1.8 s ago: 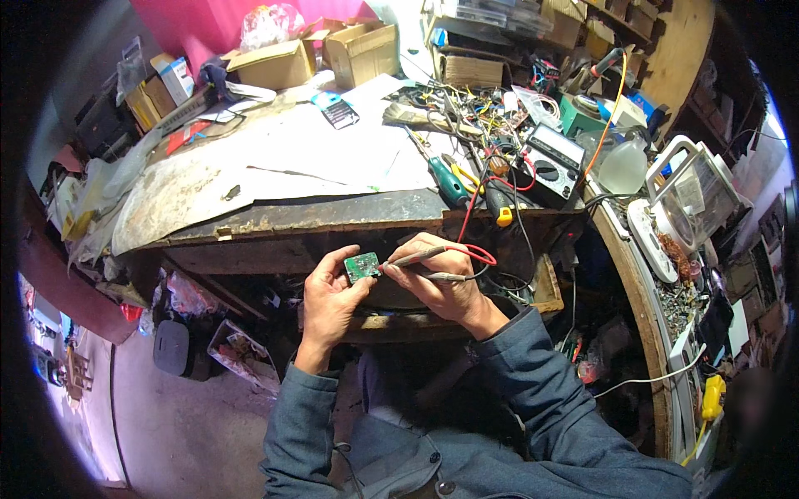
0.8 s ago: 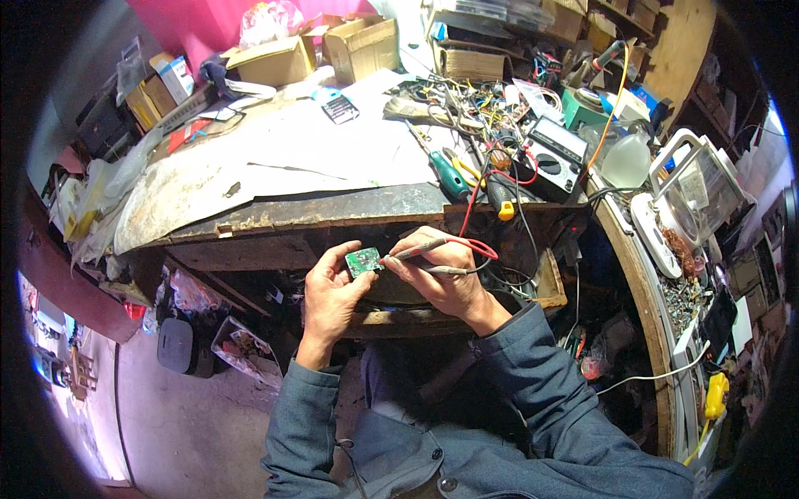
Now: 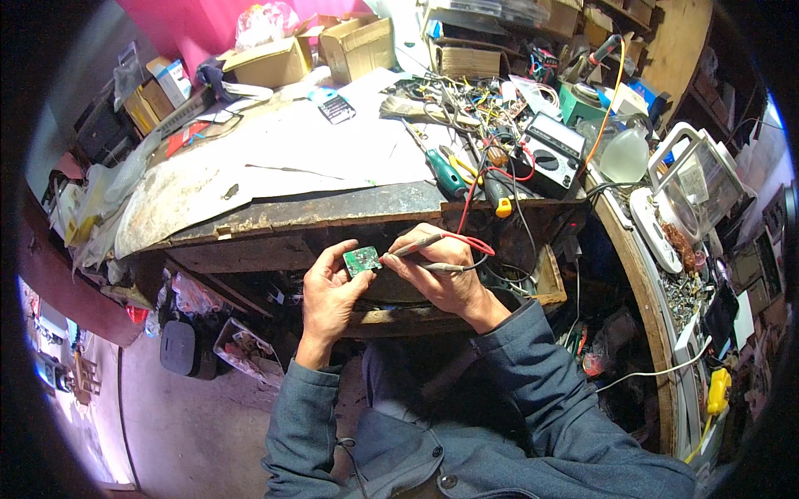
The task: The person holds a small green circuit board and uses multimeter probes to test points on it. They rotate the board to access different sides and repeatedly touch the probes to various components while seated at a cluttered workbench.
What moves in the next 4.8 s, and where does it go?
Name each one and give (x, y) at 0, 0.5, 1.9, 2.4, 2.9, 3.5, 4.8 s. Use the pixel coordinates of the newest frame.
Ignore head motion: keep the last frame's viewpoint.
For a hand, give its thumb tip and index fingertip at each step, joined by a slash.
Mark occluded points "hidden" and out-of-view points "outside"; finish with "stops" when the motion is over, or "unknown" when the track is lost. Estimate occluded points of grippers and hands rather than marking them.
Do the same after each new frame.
pair of multimeter probes with red and black leads: (421, 253) (423, 254) (423, 255) (420, 256) (418, 255) (424, 253) (466, 225)
left hand: (369, 273)/(356, 242) (369, 272)/(357, 242) (370, 273)/(358, 244) (368, 275)/(357, 245) (367, 274)/(357, 245) (368, 272)/(357, 243) (349, 251)/(357, 250)
right hand: (392, 260)/(399, 254) (391, 262)/(396, 254) (392, 262)/(396, 256) (389, 264)/(394, 257) (389, 262)/(395, 255) (394, 258)/(400, 253) (462, 244)/(462, 243)

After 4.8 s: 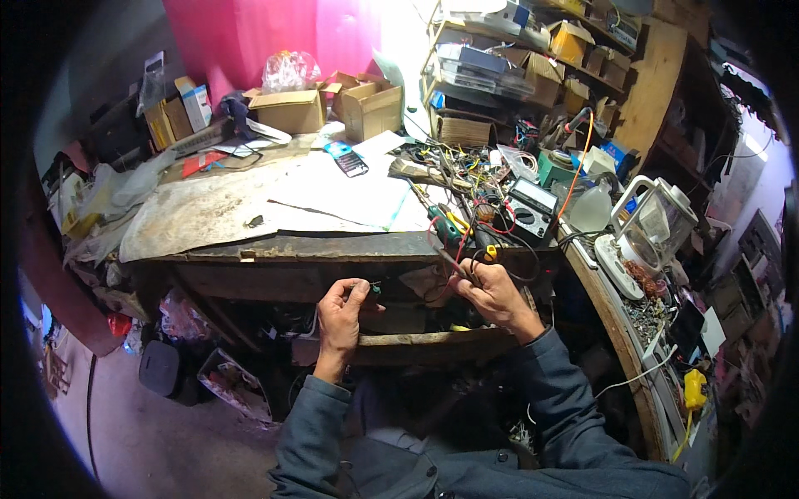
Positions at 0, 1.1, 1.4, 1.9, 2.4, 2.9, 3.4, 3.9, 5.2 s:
small green circuit board: (371, 289) (363, 280) (355, 280) (357, 271) (352, 277) (355, 280) (371, 284) (375, 281) (366, 279)
pair of multimeter probes with red and black leads: (459, 269) (508, 311) (500, 316) (500, 316) (500, 316) (500, 316) (500, 316) (500, 316) hidden
left hand: (365, 283)/(369, 284) (370, 289)/(355, 270) (360, 283)/(354, 269) (341, 275)/(354, 270) (329, 274)/(360, 283) (336, 276)/(362, 281) (360, 285)/(371, 281) (362, 282)/(372, 278) (374, 291)/(360, 269)
right hand: (458, 282)/(457, 281) (501, 337)/(506, 324) (630, 402)/(606, 375) unknown

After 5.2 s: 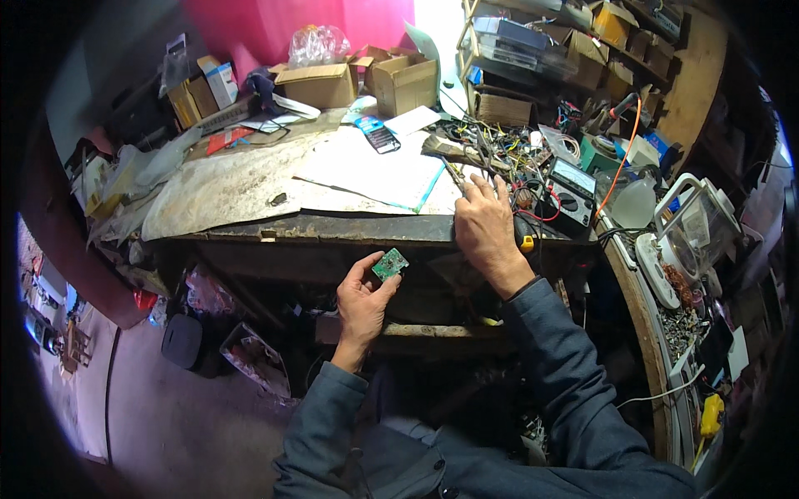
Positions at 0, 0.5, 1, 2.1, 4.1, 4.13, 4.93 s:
thin metal tweezers: (454, 176) (404, 264) (402, 270) (403, 273) (405, 268) stops
right hand: (462, 210)/(465, 207) (412, 267)/(413, 261) (408, 276)/(411, 268) (414, 275)/(412, 268) stops

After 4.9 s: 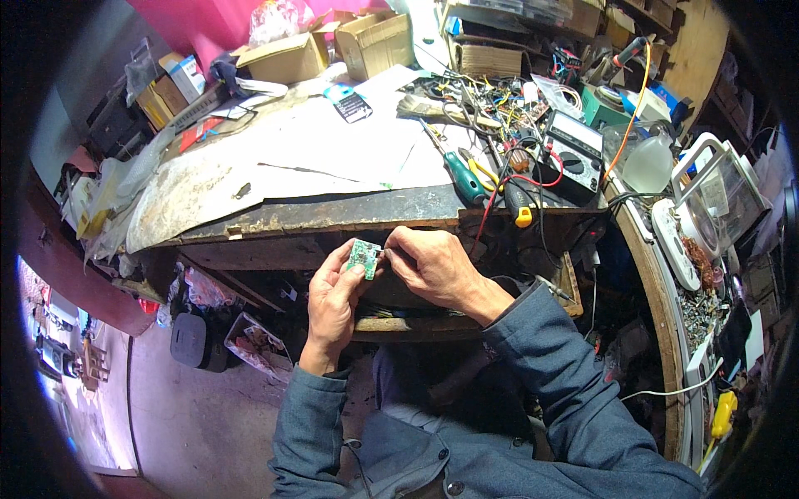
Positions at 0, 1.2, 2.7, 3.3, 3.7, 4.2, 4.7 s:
left hand: (358, 266)/(360, 240) (360, 266)/(362, 241) (363, 270)/(366, 243) (356, 265)/(364, 244) (372, 272)/(365, 243) (373, 270)/(365, 241) (378, 277)/(370, 243)
right hand: (391, 254)/(396, 247) (391, 257)/(394, 248) (394, 260)/(399, 256) (395, 253)/(399, 248) (395, 261)/(395, 254) (390, 264)/(391, 257) (391, 268)/(393, 264)

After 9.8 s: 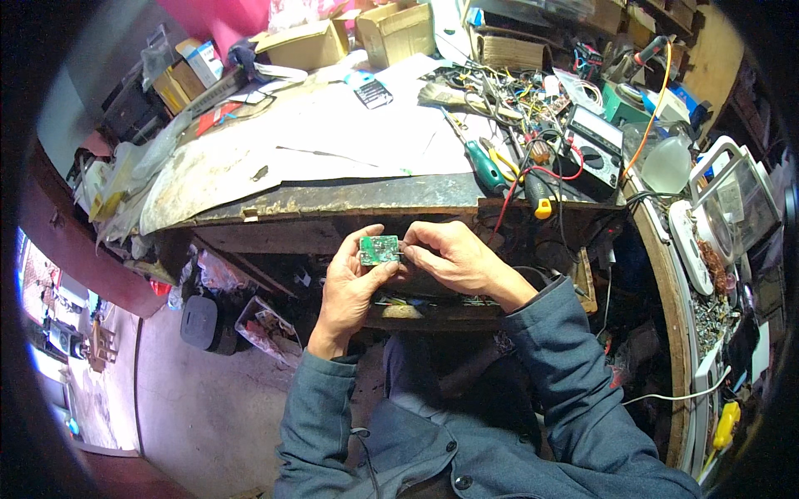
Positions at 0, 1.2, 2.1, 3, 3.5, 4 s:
small green circuit board: (380, 249) (369, 239) (408, 253) (403, 256) stops
left hand: (394, 261)/(382, 228) (390, 246)/(371, 232) (409, 271)/(396, 244) (406, 271)/(396, 254) stops
right hand: (406, 251)/(409, 249) (440, 298)/(443, 293) (409, 275)/(404, 241) (407, 269)/(408, 239) (412, 259)/(414, 240) (410, 259)/(414, 242)

